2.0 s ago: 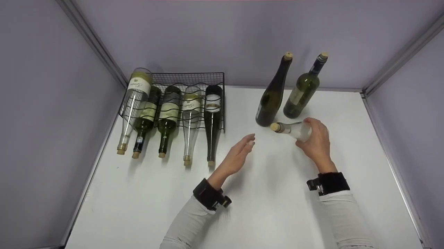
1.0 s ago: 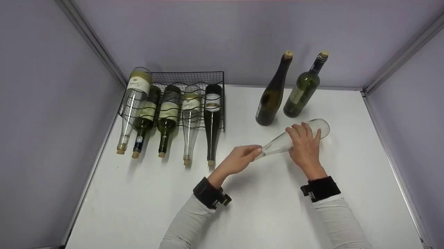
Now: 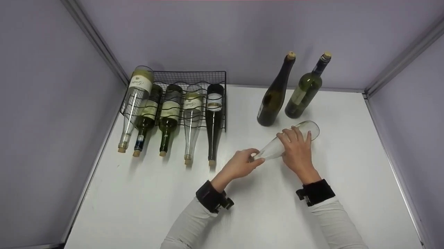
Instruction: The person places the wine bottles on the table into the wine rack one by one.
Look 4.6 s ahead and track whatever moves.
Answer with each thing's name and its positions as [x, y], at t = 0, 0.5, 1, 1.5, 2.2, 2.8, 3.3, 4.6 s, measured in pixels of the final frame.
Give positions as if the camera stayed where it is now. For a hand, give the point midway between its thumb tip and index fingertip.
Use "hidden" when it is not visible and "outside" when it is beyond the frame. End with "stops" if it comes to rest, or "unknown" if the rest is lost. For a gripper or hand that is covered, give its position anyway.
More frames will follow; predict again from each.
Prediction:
clear glass wine bottle: [284, 142] [281, 143] [274, 144] [266, 142] [247, 135] [232, 126] [225, 116] [173, 103]
left hand: [261, 156] [259, 156] [251, 155] [241, 154] [220, 147] [206, 143] [202, 138] [164, 131]
right hand: [282, 142] [280, 144] [276, 145] [281, 138] [282, 138] [278, 137] [264, 134] [237, 141]

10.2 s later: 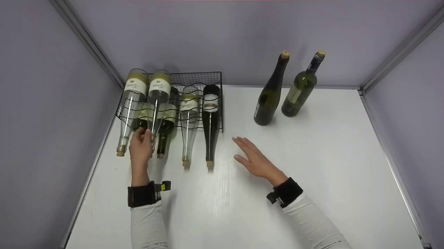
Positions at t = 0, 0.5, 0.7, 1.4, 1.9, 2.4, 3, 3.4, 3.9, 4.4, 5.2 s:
left hand: [144, 128] [148, 125] [153, 123] [195, 126] [219, 133] [229, 131] [235, 131] [240, 130] stops
right hand: [233, 147] [246, 145] [249, 143] [257, 137] [262, 134] [265, 126] [271, 113] [274, 104] [276, 97] [273, 96] [270, 95]

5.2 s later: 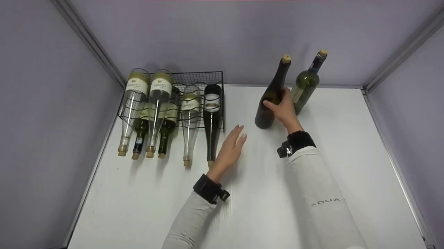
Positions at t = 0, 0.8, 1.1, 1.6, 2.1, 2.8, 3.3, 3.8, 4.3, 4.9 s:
tall dark wine bottle with white label: [272, 98] [275, 114] [271, 120] [263, 130] [261, 129] [262, 126] [256, 123] [249, 120] [242, 117] [227, 108]
left hand: [242, 130] [240, 128] [245, 128] [250, 133] [253, 140] [253, 143] [247, 140] [241, 138] [233, 135] [217, 129]
right hand: [271, 95] [271, 113] [267, 118] [259, 127] [253, 134] stops

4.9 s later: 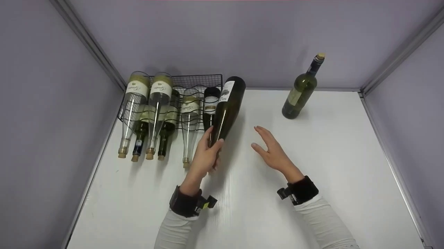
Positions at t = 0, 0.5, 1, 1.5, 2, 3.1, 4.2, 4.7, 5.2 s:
tall dark wine bottle with white label: [226, 111] [211, 106] [192, 106] [183, 107] stops
left hand: [216, 131] [204, 127] [187, 128] [179, 125] [177, 124] [176, 122] [178, 124] stops
right hand: [253, 135] [250, 136] [243, 137] unknown

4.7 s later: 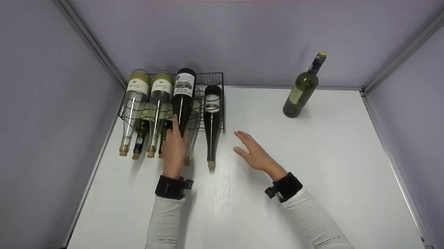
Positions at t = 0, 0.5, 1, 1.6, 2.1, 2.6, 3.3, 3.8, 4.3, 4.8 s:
left hand: [180, 123] [179, 123] [180, 123] [185, 122] [204, 122] [224, 132] [240, 135] [245, 135] [248, 135] unknown

